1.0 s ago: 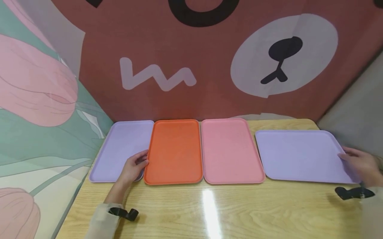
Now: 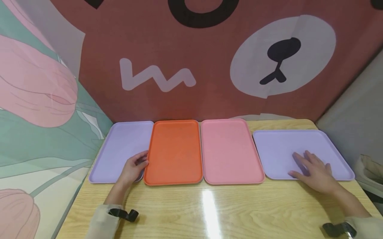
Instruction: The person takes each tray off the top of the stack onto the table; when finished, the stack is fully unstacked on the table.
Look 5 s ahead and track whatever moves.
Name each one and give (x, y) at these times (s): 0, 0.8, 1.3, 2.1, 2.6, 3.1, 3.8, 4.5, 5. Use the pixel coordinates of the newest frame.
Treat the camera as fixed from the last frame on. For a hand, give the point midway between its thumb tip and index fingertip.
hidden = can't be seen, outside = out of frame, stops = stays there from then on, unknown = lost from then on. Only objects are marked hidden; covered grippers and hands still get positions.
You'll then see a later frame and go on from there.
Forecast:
lavender plastic tray: (300, 154) (295, 146) (293, 141) stops
right hand: (295, 162) (287, 155) (285, 150) (290, 149) (288, 152) (261, 157) (224, 165) (204, 168) (202, 170)

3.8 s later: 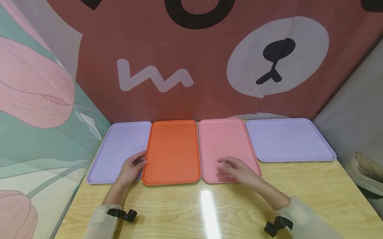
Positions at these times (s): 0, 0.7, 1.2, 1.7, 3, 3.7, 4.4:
orange plastic tray: (172, 151) (172, 151) (172, 151) (173, 152) (197, 154) (200, 154) (209, 154)
right hand: (222, 164) (202, 167) (200, 170) (202, 169) (228, 159) (232, 159) (242, 154)

